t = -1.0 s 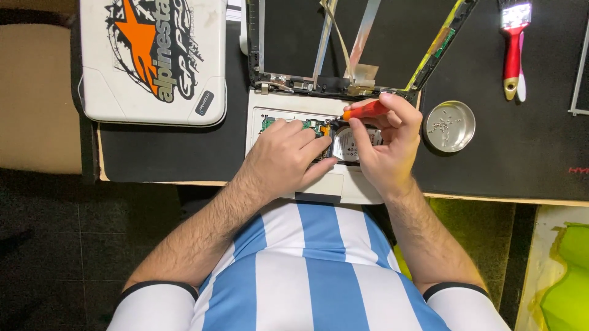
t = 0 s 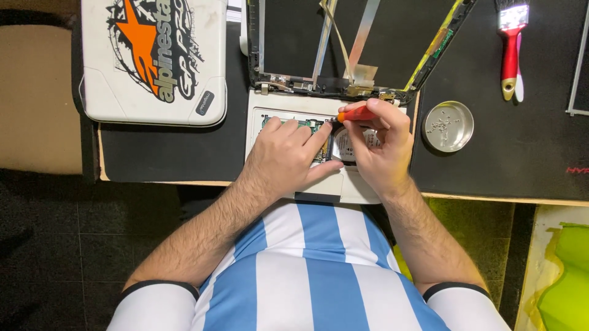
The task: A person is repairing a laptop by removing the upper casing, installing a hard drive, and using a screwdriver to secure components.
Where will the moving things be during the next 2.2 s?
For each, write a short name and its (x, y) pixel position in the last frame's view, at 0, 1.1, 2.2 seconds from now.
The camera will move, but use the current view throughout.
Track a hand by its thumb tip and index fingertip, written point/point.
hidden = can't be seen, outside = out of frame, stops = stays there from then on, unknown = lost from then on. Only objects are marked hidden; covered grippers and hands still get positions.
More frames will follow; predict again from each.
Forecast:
red and orange screwdriver: (357, 114) (340, 110) (346, 110)
right hand: (345, 121)/(371, 99) (331, 117)/(344, 97) (335, 113)/(355, 98)

